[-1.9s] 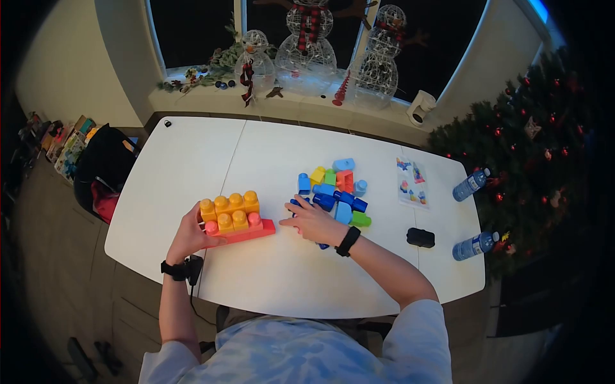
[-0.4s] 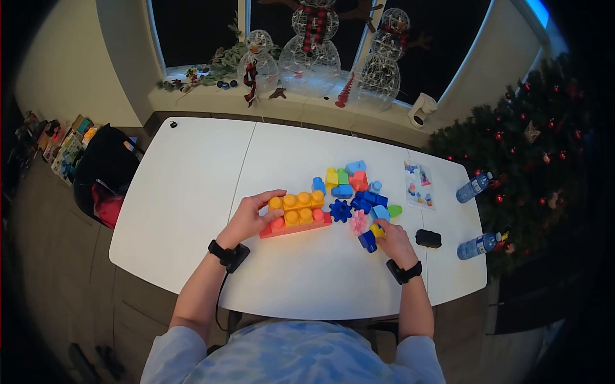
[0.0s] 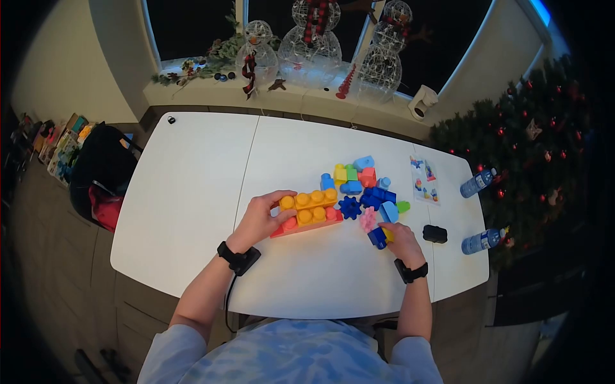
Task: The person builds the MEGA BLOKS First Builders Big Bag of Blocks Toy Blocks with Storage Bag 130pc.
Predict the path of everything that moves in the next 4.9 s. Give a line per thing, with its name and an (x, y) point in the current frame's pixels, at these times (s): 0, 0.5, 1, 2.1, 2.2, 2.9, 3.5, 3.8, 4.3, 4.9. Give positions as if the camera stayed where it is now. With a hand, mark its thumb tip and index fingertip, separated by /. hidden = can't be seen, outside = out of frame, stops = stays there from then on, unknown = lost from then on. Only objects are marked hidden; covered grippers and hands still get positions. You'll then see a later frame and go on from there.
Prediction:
red and orange block base: (308, 214) (307, 215) (295, 223) (311, 215) stops
yellow single block: (388, 234) (324, 190) (289, 199) stops
dark blue single block: (370, 201) (370, 201) (370, 201) (370, 201) (370, 201) (384, 205) (327, 212) stops
dark blue single block: (388, 197) (388, 197) (388, 197) (388, 197) (388, 197) (388, 197) (388, 197) (388, 197) (380, 195) (371, 192)
right hand: (389, 238)/(382, 222) (327, 198)/(326, 175) (293, 203)/(286, 189) (386, 175)/(386, 170) (378, 196)/(377, 188) (374, 201)/(372, 186) (311, 202)/(307, 183) (310, 203)/(306, 184) (376, 187)/(379, 179) (379, 193)/(372, 184)

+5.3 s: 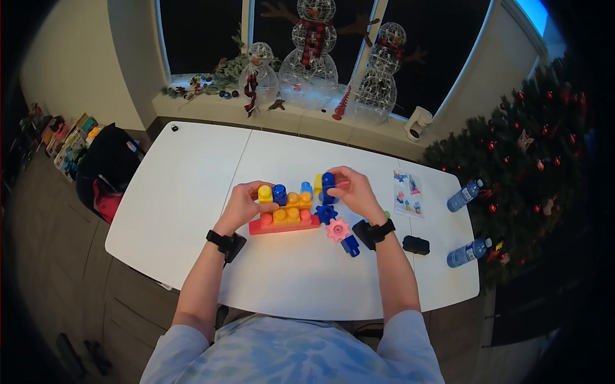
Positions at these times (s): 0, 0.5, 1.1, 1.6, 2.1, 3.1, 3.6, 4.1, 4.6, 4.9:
yellow single block: (318, 183) (318, 183) (317, 182) (316, 182) (309, 183) (307, 195) stops
dark blue single block: (329, 186) (293, 193) stops
green single block: (386, 215) (386, 215) (386, 215) (386, 215) (386, 215) (386, 215) (386, 215) (386, 215) (382, 217) (345, 178)
light blue single block: (307, 188) (307, 188) (307, 188) (307, 188) (307, 188) (306, 181) (337, 198) stops
pink gear block: (338, 229) (338, 229) (338, 229) (338, 229) (338, 229) (338, 229) (338, 229) (361, 234) stops
right hand: (329, 190)/(329, 170) (295, 200)/(294, 183) (306, 178)/(307, 156) (314, 185)/(313, 175) (315, 185)/(309, 162) (309, 199)/(300, 186) (361, 226)/(362, 218) (336, 262)/(334, 249) (377, 214)/(388, 207) (343, 180)/(348, 162)

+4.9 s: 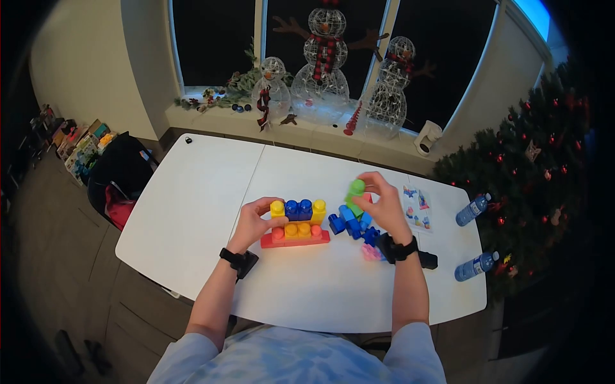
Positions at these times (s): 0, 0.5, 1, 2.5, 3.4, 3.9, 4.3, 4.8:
yellow single block: (278, 209) (277, 217) hidden hidden (280, 220) (279, 222) (280, 219) hidden
dark blue single block: (336, 224) hidden hidden (294, 198) stops
dark blue single block: (354, 228) (354, 228) (354, 228) (354, 228) (354, 228) (354, 225) (362, 214) (309, 199)
green single block: (356, 195) (277, 202) stops
right hand: (353, 196)/(359, 179) (283, 206)/(280, 190) (282, 207)/(278, 190) (296, 204)/(294, 184) (327, 185)/(331, 165) (349, 229)/(361, 220) (357, 215)/(361, 204) (311, 204)/(307, 187)

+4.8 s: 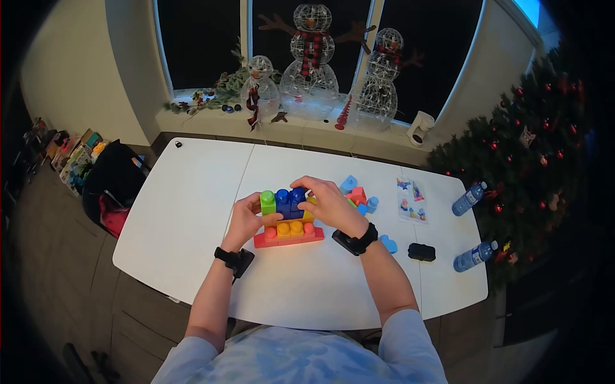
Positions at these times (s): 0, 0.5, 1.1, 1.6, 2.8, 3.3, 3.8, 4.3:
green single block: (346, 203) (346, 203) (343, 200) (325, 182) (312, 199) stops
light blue single block: (338, 211) (338, 211) (338, 211) (338, 211) (338, 211) (338, 211) (330, 206) (288, 180)
light blue rounded block: (349, 183) (349, 183) (349, 183) (349, 183) (349, 183) (345, 190) (344, 195) (344, 195)
right hand: (300, 203)/(295, 185) (299, 204)/(294, 185) (348, 198)/(344, 192) (328, 192)/(328, 173) (319, 202)/(318, 185) (343, 196)/(340, 191) (328, 211)/(335, 201) (297, 188)/(295, 166)

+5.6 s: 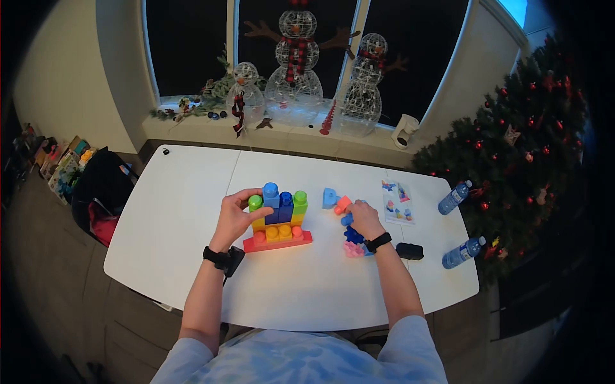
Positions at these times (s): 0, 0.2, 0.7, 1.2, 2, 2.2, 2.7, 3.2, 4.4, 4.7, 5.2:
light blue single block: (347, 220) (347, 221) (328, 189) (285, 192) (290, 197) (290, 197) (290, 195) (287, 193) (286, 193) (286, 199) (282, 198)
light blue single block: (361, 206) (361, 206) (361, 206) (361, 206) (361, 206) (361, 206) (351, 220) (348, 216) stops
light blue rounded block: (368, 251) (368, 251) (368, 251) (368, 251) (368, 251) (368, 251) (368, 251) (372, 247) (315, 177) (280, 182) (274, 181)
left hand: (270, 208)/(264, 192) (270, 208)/(264, 192) (270, 208)/(265, 192) (270, 209)/(264, 193) (270, 208)/(264, 191) (270, 208)/(264, 191) (270, 209)/(264, 191) (271, 209)/(265, 191) (277, 207)/(267, 179) (284, 205)/(270, 178) (283, 204)/(270, 178)
right hand: (349, 214)/(348, 211) (349, 214)/(345, 211) (333, 198)/(330, 181) (289, 193)/(286, 174) (324, 170)/(324, 155) (339, 179)/(340, 178) (338, 200)/(335, 199) (372, 257)/(370, 234) (319, 183)/(318, 159) (281, 184)/(273, 166) (281, 191)/(270, 173)

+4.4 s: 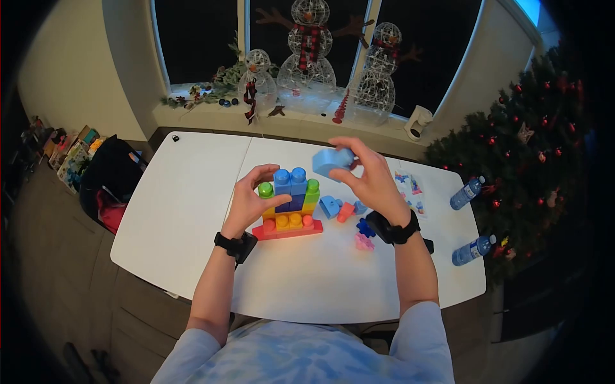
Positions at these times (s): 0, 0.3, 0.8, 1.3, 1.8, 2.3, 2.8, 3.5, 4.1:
red and orange block base: (287, 225) (288, 225) (288, 224) (288, 225) (288, 226) (288, 225) (288, 225) (285, 215) (282, 191)
yellow single block: (269, 213) hidden hidden hidden hidden hidden hidden (266, 206) (266, 174)
yellow single block: (308, 207) (308, 209) (307, 209) (309, 208) (310, 207) (309, 207) (309, 207) (306, 199) (299, 173)
dark blue single block: (283, 208) (282, 209) (281, 207) (282, 208) (281, 208) (282, 208) (282, 208) (279, 196) (277, 172)
dark blue single block: (296, 206) (295, 207) (294, 207) (295, 207) (295, 206) (296, 206) (295, 207) (292, 196) (288, 171)
dark blue single block: (283, 201) (283, 203) (282, 202) (282, 191) (281, 191) (282, 190) (282, 190) (279, 188) (277, 163)
dark blue single block: (298, 199) (298, 200) (296, 199) (298, 191) (298, 189) (300, 190) (299, 190) (294, 189) (290, 162)
green single block: (265, 191) (267, 189) (267, 189) (268, 189) (269, 189) (268, 189) (269, 189) (264, 182) (261, 159)
green single block: (312, 190) (311, 198) (310, 201) (312, 190) (313, 190) (312, 190) (313, 190) (308, 182) (300, 155)
light blue single block: (283, 182) (281, 187) (281, 188) (283, 181) (283, 181) (283, 181) (282, 181) (279, 178) (274, 152)
light blue single block: (298, 180) (296, 187) (296, 190) (300, 180) (300, 180) (300, 180) (299, 180) (294, 177) (287, 151)
light blue single block: (360, 206) (360, 206) (360, 206) (360, 206) (360, 188) (296, 150) (292, 152) (288, 140) (282, 116)
light blue rounded block: (332, 161) (291, 169) (288, 172) (291, 168) (290, 168) (289, 170) (289, 171) (287, 162) (281, 136)
left hand: (288, 195)/(278, 166) (295, 193)/(282, 165) (294, 192)/(281, 165) (293, 192)/(282, 168) (295, 194)/(285, 174) (295, 192)/(287, 174) (294, 194)/(287, 171) (273, 198)/(268, 179) (274, 175)/(263, 148)
right hand: (332, 171)/(332, 146) (293, 171)/(284, 152) (292, 179)/(282, 159) (351, 168)/(349, 149) (363, 195)/(361, 182) (298, 155)/(291, 129) (294, 162)/(287, 134) (362, 214)/(362, 193) (370, 237)/(366, 216)

